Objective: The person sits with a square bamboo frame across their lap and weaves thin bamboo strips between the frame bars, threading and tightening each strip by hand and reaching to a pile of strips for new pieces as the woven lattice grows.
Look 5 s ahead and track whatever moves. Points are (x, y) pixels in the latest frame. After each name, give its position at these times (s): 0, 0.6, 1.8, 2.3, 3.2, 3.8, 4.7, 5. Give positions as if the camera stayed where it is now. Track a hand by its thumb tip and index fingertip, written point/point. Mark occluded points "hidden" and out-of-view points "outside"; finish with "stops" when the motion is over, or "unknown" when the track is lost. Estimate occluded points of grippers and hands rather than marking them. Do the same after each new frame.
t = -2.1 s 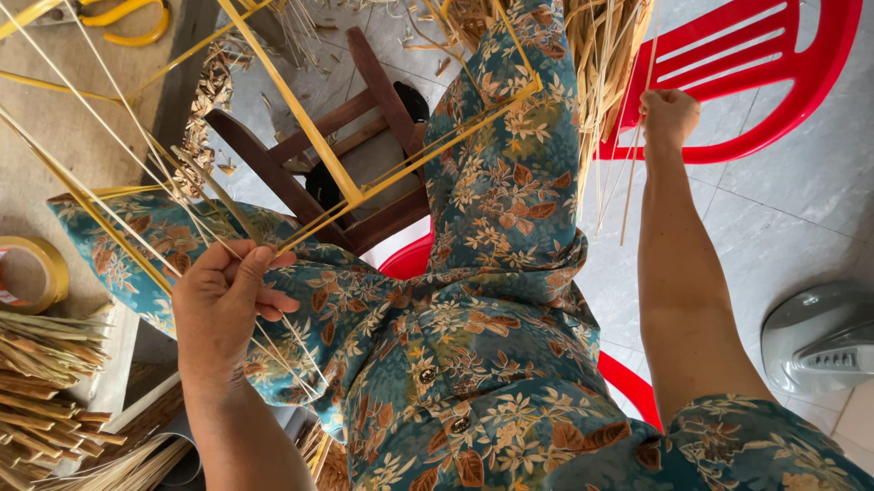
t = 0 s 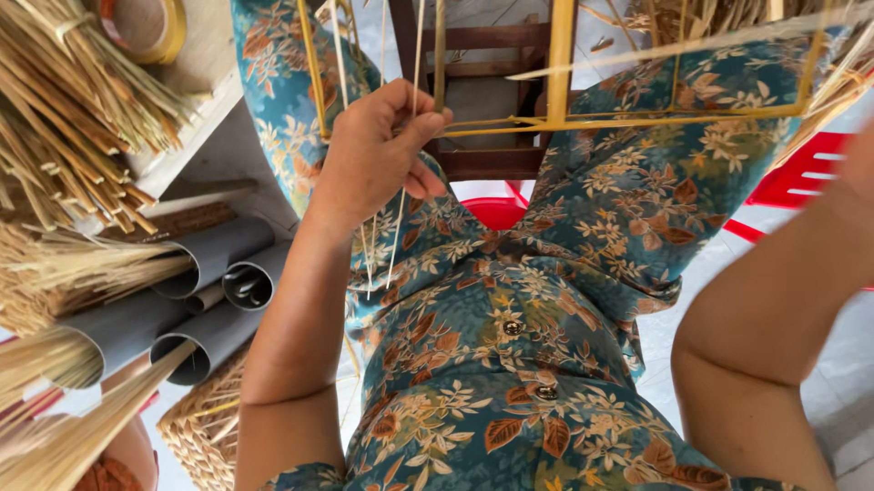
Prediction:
yellow square frame: (560, 68) (548, 87) (560, 75) (560, 70) (559, 67) (561, 60) stops
thin pale bamboo stick: (683, 48) (446, 137) (445, 121) (446, 116) (441, 121) (442, 112) (444, 113) (447, 104)
short flat binding strip: (440, 61) (434, 86) (430, 76) (449, 129) (464, 72) (490, 123) (480, 134) (485, 95)
left hand: (436, 113)/(434, 120) (436, 112)/(431, 118) (433, 110)/(418, 109) (438, 116)/(450, 115) (452, 112)/(448, 123) (463, 116)/(455, 114) (438, 117)/(446, 98) (454, 116)/(438, 45)
right hand: outside/(863, 16) (474, 24)/(469, 44) (482, 171)/(473, 161) (448, 118)/(434, 105) (482, 140)/(484, 89) (512, 137)/(483, 131) (503, 144)/(489, 157) (516, 88)/(487, 97)

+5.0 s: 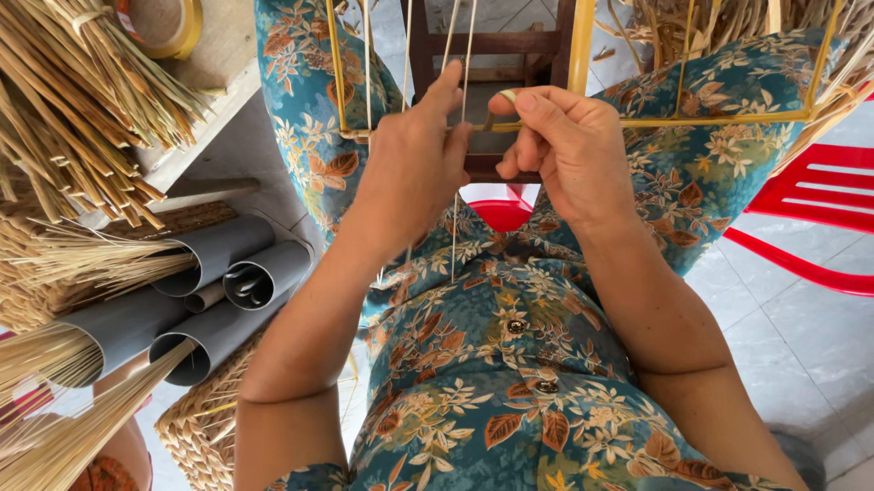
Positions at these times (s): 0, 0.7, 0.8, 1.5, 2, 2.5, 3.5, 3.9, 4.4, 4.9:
yellow square frame: (579, 68) (542, 52) (540, 54) (534, 45) (529, 31) (525, 28) (532, 33) (563, 80) stops
thin pale bamboo stick: (464, 109) (428, 123) (430, 119) (422, 115) (419, 114) (415, 112) (423, 129) (448, 119) (453, 117) (452, 113)
thin pale bamboo stick: hidden hidden hidden hidden hidden hidden outside (629, 67) (491, 114) (488, 120)
short flat binding strip: (500, 101) (468, 90) (464, 91) (456, 91) (452, 90) (445, 90) (474, 86) (486, 85) (488, 86) (491, 79)
left hand: (470, 120)/(459, 52) (456, 128)/(451, 139) (452, 127)/(450, 136) (447, 129)/(447, 135) (444, 127)/(442, 133) (441, 127)/(437, 134) (449, 126)/(445, 124) (474, 121)/(471, 121) (475, 121)/(470, 122) (474, 122)/(463, 109)
right hand: (530, 95)/(501, 103) outside (871, 151)/(856, 155) (789, 182)/(786, 177) (759, 220)/(767, 219) (742, 147)/(744, 166) outside (798, 37)/(776, 63) (495, 91)/(504, 67) (494, 190)/(482, 179)

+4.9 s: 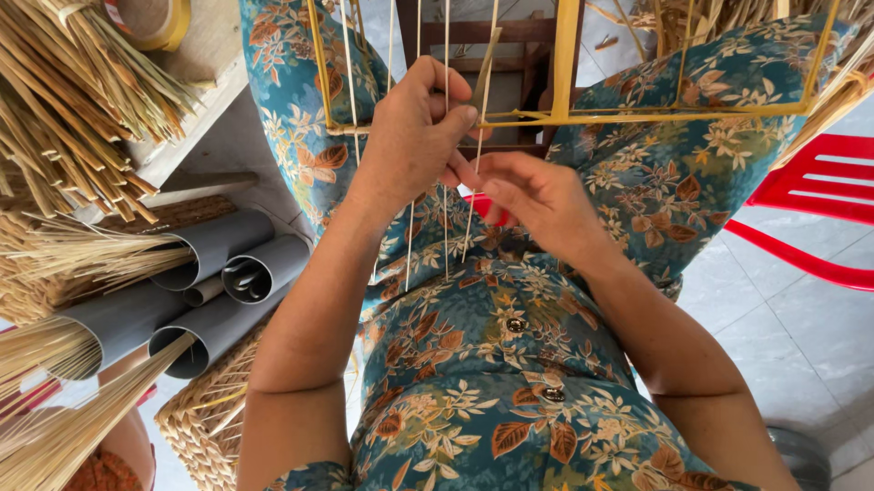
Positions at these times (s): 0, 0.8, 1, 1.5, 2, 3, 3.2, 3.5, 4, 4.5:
yellow square frame: (564, 61) (562, 66) (561, 65) (564, 61) (569, 54) (569, 52) (571, 53) (570, 35) outside outside
thin pale bamboo stick: (447, 102) (447, 109) (446, 108) (450, 102) (449, 99) (452, 98) (450, 98) (454, 88) (412, 82) (412, 82)
thin pale bamboo stick: (483, 109) (478, 122) (478, 121) (480, 112) (478, 110) (478, 109) (477, 109) (474, 98) (471, 67) (461, 92)
short flat binding strip: (486, 65) (479, 65) (481, 72) (486, 98) (492, 124) (499, 128) (501, 117) (507, 92) (539, 104) (524, 103)
tied bundle of dried flat strips: (107, 55) (107, 55) (107, 55) (107, 55) (107, 55) (107, 55) (107, 55) (107, 55) (107, 55) (92, 27)
left hand: (469, 111)/(458, 97) (463, 108)/(459, 94) (463, 112)/(474, 94) (477, 102)/(478, 114) (487, 132)/(473, 102) (490, 130)/(483, 94) (495, 113)/(475, 92) (497, 107)/(475, 92) (486, 141)/(459, 58) outside/(44, 9)
right hand: (491, 182)/(479, 171) (473, 214)/(467, 223) (497, 166)/(480, 135) (481, 132)/(470, 114) (497, 133)/(490, 159) (519, 136)/(507, 155) (535, 114)/(514, 116) (513, 110)/(522, 81) (518, 84)/(524, 85) (524, 84)/(528, 89)

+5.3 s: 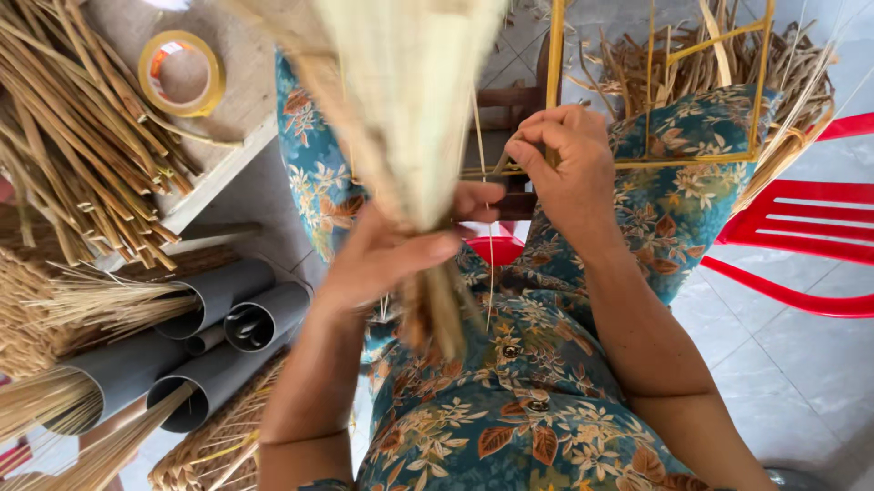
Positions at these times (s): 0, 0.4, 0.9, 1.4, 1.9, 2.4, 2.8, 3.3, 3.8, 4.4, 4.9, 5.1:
yellow square frame: (553, 89) (552, 89) (553, 68) (553, 78) (551, 80) (555, 64) (554, 105) (549, 118) (550, 120) stops
short flat binding strip: hidden hidden hidden hidden hidden hidden hidden (500, 157) (511, 180) (505, 198) stops
tied bundle of dried flat strips: (417, 170) (454, 157) (457, 146) (458, 148) (445, 149) (94, 102) (154, 118) stops
long flat dried strip: hidden hidden (504, 118) (517, 174) (529, 221) (533, 227) (535, 231) (610, 208) (579, 169) (552, 189) stops
left hand: (452, 246)/(471, 202) (489, 204)/(491, 175) (492, 204)/(491, 171) (494, 207)/(491, 171) (482, 198)/(477, 156) (48, 43)/outside (515, 202)/(511, 169) (491, 187)/(480, 159) (490, 165)/(486, 169) (489, 177)/(491, 169) (491, 167)/(491, 173) (497, 174)/(495, 177)
right hand: (512, 147)/(521, 140) (513, 147)/(522, 140) (520, 120)/(522, 116) outside (526, 184)/(530, 180) (522, 181)/(530, 176) (528, 183)/(534, 177) (610, 180)/(600, 167) (593, 176)/(596, 170) (557, 191)/(563, 188) (559, 194)/(558, 191) (558, 196)/(554, 192)

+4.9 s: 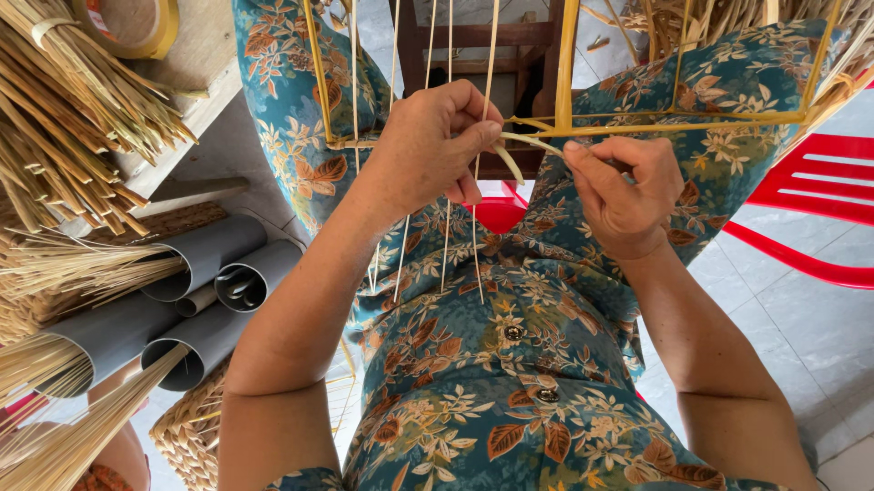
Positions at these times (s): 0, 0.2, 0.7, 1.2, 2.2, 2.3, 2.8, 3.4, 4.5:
yellow square frame: (567, 68) (567, 70) (566, 66) (567, 63) (568, 68) (570, 70) (565, 66) (570, 67) (523, 32)
thin pale bamboo stick: (485, 116) (486, 119) (483, 112) (485, 110) (489, 112) (490, 114) (486, 108) (480, 112) (405, 125)
long flat dried strip: (560, 151) (558, 155) (551, 145) (528, 130) (540, 42) (528, 49) (521, 39) (577, 109) outside
left hand: (493, 122)/(492, 129) (499, 131)/(496, 135) (493, 133)/(492, 138) (493, 131)/(494, 136) (506, 121)/(495, 140) (506, 120)/(495, 143) (505, 113)/(490, 145) (498, 139)/(491, 116) (471, 121)/(467, 130)
right hand: (571, 154)/(569, 151) (569, 157)/(565, 153) (504, 172)/(513, 165) (503, 139)/(512, 130) (601, 27)/(604, 13) (591, 126)/(591, 130) (506, 143)/(506, 99) (584, 104)/(555, 113) (762, 170)/(759, 179)

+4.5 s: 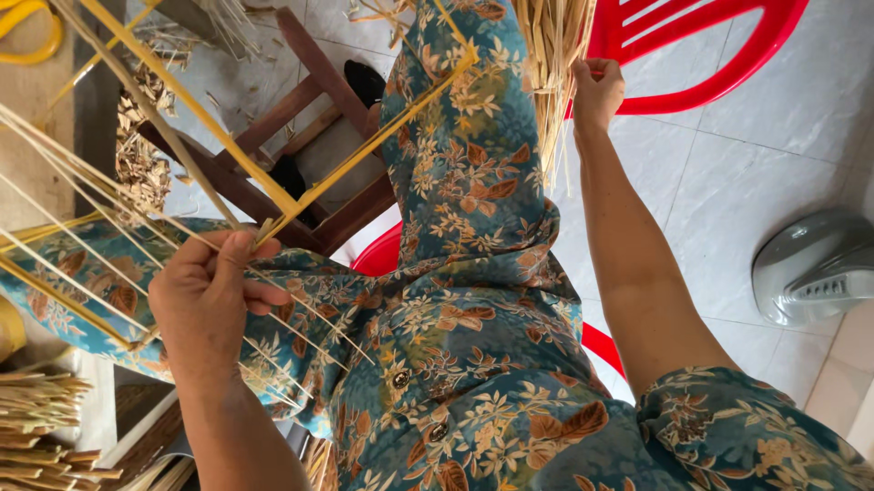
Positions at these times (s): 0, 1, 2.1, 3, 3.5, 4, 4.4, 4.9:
yellow square frame: (225, 136) (230, 137) (277, 156) (296, 170) (287, 165) (288, 157) (286, 159) (272, 160)
thin pale bamboo stick: (225, 255) (225, 251) (243, 219) (254, 227) (246, 226) (249, 219) (249, 219) (239, 227)
thin pale bamboo stick: hidden (686, 110) (272, 205) (300, 227) (296, 222) (290, 221) (289, 222) (276, 225)
long flat dried strip: (171, 136) (173, 125) (228, 180) (252, 196) (228, 191) (227, 181) (309, 201) (302, 218)
left hand: (242, 232)/(256, 235) (243, 232)/(257, 233) (261, 212)/(257, 216) (262, 209)/(258, 212) (257, 212)/(246, 214) (257, 210)/(267, 190) (259, 206)/(278, 207) (272, 223)/(250, 212)
right hand: (576, 46)/(583, 52) (684, 53)/(682, 71) unknown

